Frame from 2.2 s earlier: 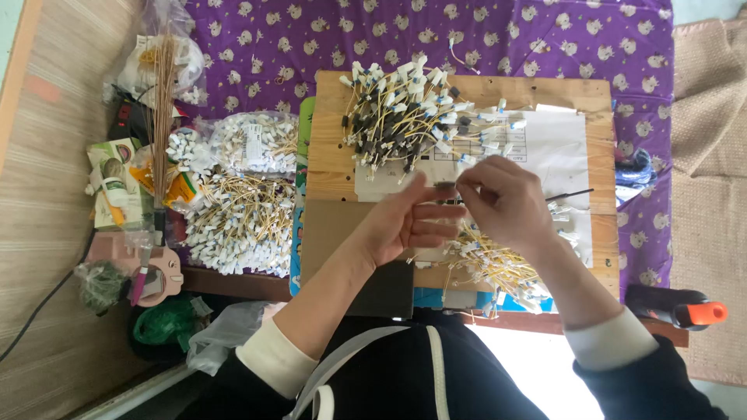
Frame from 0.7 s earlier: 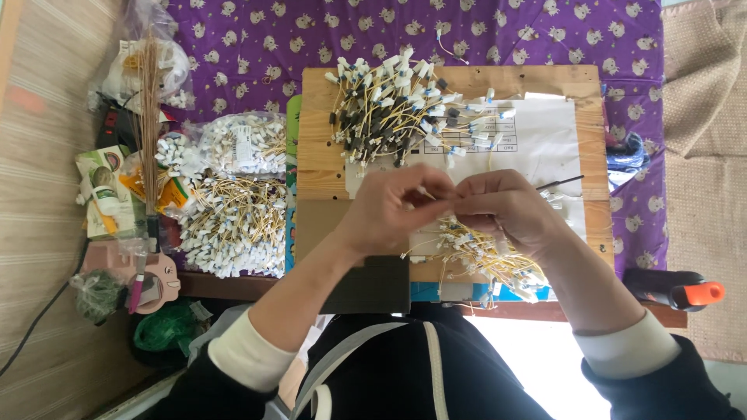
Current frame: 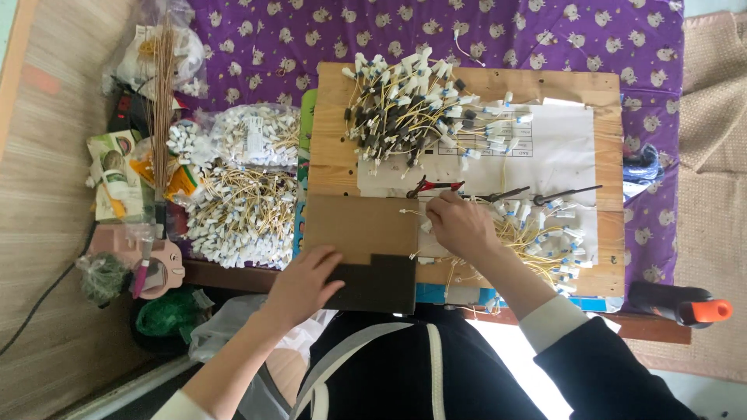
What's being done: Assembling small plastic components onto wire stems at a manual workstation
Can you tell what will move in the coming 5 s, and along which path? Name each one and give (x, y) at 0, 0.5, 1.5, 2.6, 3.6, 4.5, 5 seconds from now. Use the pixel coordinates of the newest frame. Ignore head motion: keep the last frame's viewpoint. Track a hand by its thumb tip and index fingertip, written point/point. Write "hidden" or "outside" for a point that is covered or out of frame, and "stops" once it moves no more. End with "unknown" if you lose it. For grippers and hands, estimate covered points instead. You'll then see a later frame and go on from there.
yellow wire with white connectors: (420, 215) (421, 222) (454, 183) (465, 195) (454, 210) hidden hidden
small black foam pad: hidden (343, 276) (441, 197) (450, 191) hidden hidden hidden
left hand: (341, 283)/(341, 257) (343, 282)/(326, 283) (443, 206)/(439, 205) (443, 174)/(462, 179) (452, 216)/(473, 198) (382, 273)/(378, 252) (384, 275)/(373, 271)
right hand: (430, 215)/(431, 212) (424, 226)/(432, 224) (460, 189)/(455, 181) (469, 197)/(466, 197) (465, 213)/(454, 216) (472, 248)/(460, 245) (473, 258)/(465, 249)

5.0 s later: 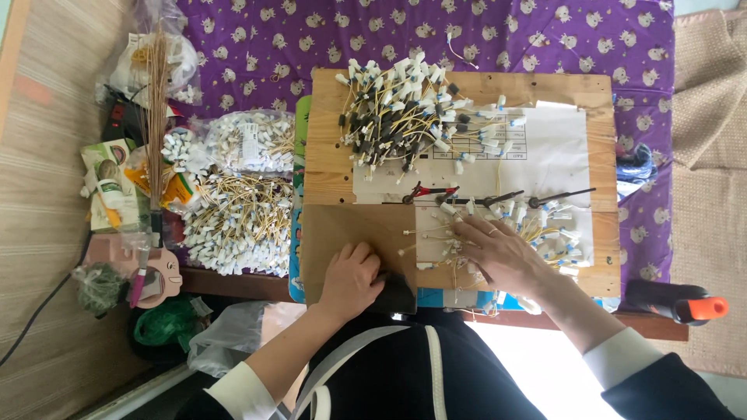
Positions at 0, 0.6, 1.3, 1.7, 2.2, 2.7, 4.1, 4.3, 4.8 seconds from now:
yellow wire with white connectors: hidden hidden (442, 189) (447, 190) (450, 190) (461, 197) hidden hidden hidden
small black foam pad: hidden hidden (407, 215) (438, 196) (438, 196) (453, 203) hidden hidden hidden
left hand: (382, 281)/(371, 278) (390, 265)/(372, 261) (405, 224)/(402, 220) (444, 202)/(436, 204) (433, 205)/(428, 226) (446, 196)/(458, 188) (385, 171)/(390, 131) (397, 259)/(390, 247) (396, 277)/(389, 271)
right hand: (470, 263)/(462, 254) (427, 233)/(427, 230) (445, 191)/(442, 181) (454, 193)/(448, 182) (452, 186)/(448, 185) (466, 197)/(460, 195) (434, 230)/(432, 224) (443, 229)/(441, 227) (446, 188)/(441, 187)

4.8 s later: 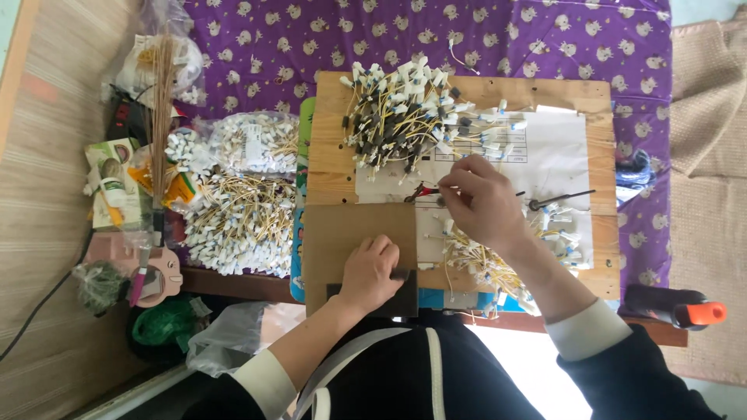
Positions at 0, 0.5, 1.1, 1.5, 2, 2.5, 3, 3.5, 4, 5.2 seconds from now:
yellow wire with white connectors: (444, 188) (446, 190) (449, 193) (454, 185) (456, 196) (451, 207) (462, 202) hidden hidden hidden
yellow wire with white connectors: hidden hidden hidden hidden hidden hidden hidden hidden (435, 266) (445, 188)
small black foam pad: (400, 274) (437, 203) (440, 193) (442, 186) (446, 194) (443, 206) (456, 202) hidden hidden hidden
left hand: (396, 276)/(389, 270) (443, 215)/(436, 217) (447, 193)/(434, 210) (423, 174)/(457, 198) (463, 208)/(450, 170) (443, 195)/(444, 187) (464, 217)/(468, 174) (392, 141)/(382, 113) (360, 290)/(358, 272) (443, 204)/(438, 204)
right hand: (447, 187)/(442, 186) (454, 192)/(448, 188) (456, 195)/(451, 191) (462, 183)/(457, 182) (471, 198)/(466, 196) (462, 199)/(456, 206) (473, 206)/(470, 211) (464, 254)/(458, 249) (448, 282)/(440, 283) (456, 193)/(450, 185)

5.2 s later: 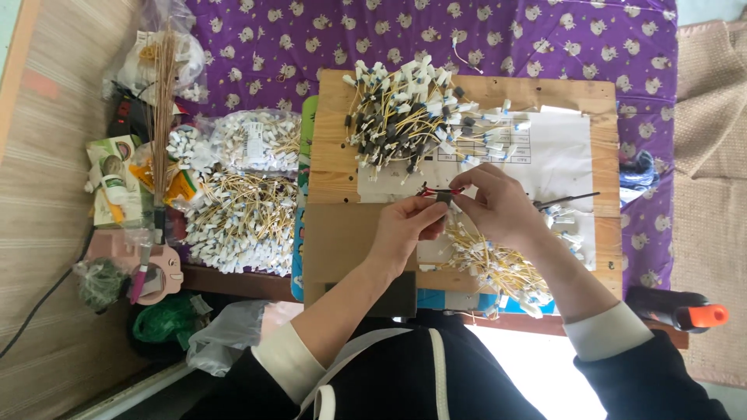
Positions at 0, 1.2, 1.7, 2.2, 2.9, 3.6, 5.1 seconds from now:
yellow wire with white connectors: (451, 190) (469, 198) (467, 203) (467, 205) hidden hidden hidden
small black foam pad: (444, 199) (461, 209) (456, 203) hidden hidden hidden hidden
left hand: (448, 207)/(443, 206) (462, 208)/(467, 188) (450, 190)/(460, 170) (465, 210)/(479, 203) (349, 297)/(351, 275) (342, 299)/(341, 289) (448, 195)/(435, 200)
right hand: (461, 196)/(456, 188) (476, 198)/(472, 198) (476, 207)/(469, 208) (480, 205)/(467, 211) (500, 244)/(480, 236) (459, 185)/(456, 187) (459, 195)/(453, 187)

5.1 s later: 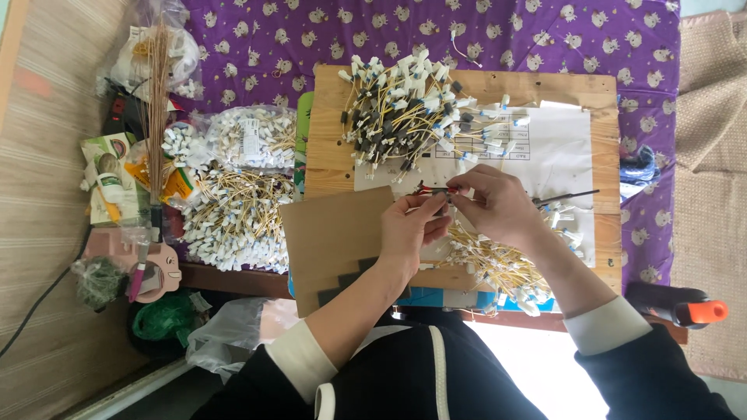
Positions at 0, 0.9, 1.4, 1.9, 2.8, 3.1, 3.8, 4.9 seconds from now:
brown backing sheet with black foam pads: (345, 251) (345, 251) (345, 251) (345, 251) (348, 241) (354, 231) stops
pile of yellow wires with white connectors: (508, 257) (508, 257) (508, 257) (508, 257) (497, 247) (495, 232) (487, 236) (487, 236)
yellow wire with white connectors: (451, 189) (464, 208) (462, 211) (451, 201) hidden hidden hidden hidden
yellow wire with white connectors: hidden hidden hidden hidden hidden hidden (503, 229) (433, 183)
left hand: (446, 195)/(434, 200) (456, 227)/(458, 197) (432, 183)/(450, 178) (454, 206)/(457, 182) (340, 306)/(345, 262) (343, 292)/(349, 252) (348, 279)/(342, 258) (373, 261)/(356, 260)
right hand: (457, 195)/(451, 187) (467, 207)/(467, 210) (470, 213)/(465, 218) (474, 208)/(463, 208) (486, 289)/(487, 235) (502, 244)/(485, 212) (504, 233)/(503, 231) (448, 184)/(442, 176)

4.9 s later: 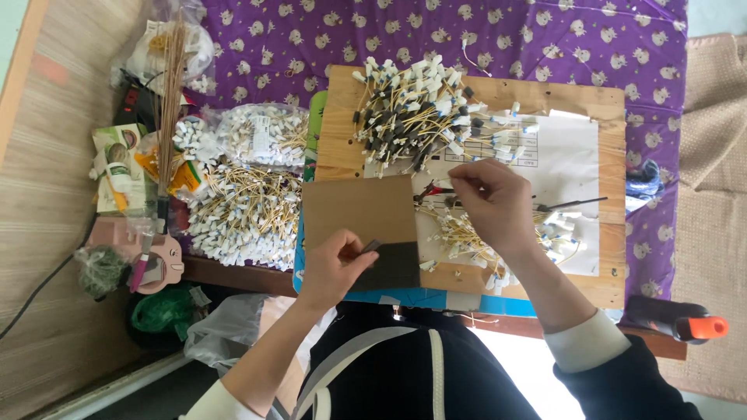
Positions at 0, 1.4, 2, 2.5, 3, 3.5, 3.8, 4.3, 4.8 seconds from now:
yellow wire with white connectors: (444, 181) (461, 186) (476, 200) (476, 203) (429, 122) hidden hidden hidden hidden
yellow wire with white connectors: hidden hidden hidden hidden hidden (491, 205) (459, 182) (454, 186) (458, 188)
small black foam pad: (370, 247) (451, 193) (465, 208) (466, 201) hidden hidden hidden hidden hidden
small black foam pad: hidden hidden hidden hidden hidden hidden hidden (416, 218) (448, 194)
left hand: (379, 257)/(362, 255) (453, 200)/(447, 225) (473, 211)/(473, 190) (455, 193)/(468, 173) (428, 121)/(429, 112) (383, 260)/(381, 239) (384, 259)/(376, 257) (429, 232)/(413, 217) (452, 202)/(447, 203)
right hand: (458, 182)/(453, 174) (469, 187)/(463, 185) (483, 201)/(479, 201) (481, 204)/(479, 207) (523, 190)/(514, 183) (507, 214)/(491, 211) (466, 182)/(457, 181) (464, 193)/(461, 180) (467, 193)/(459, 186)

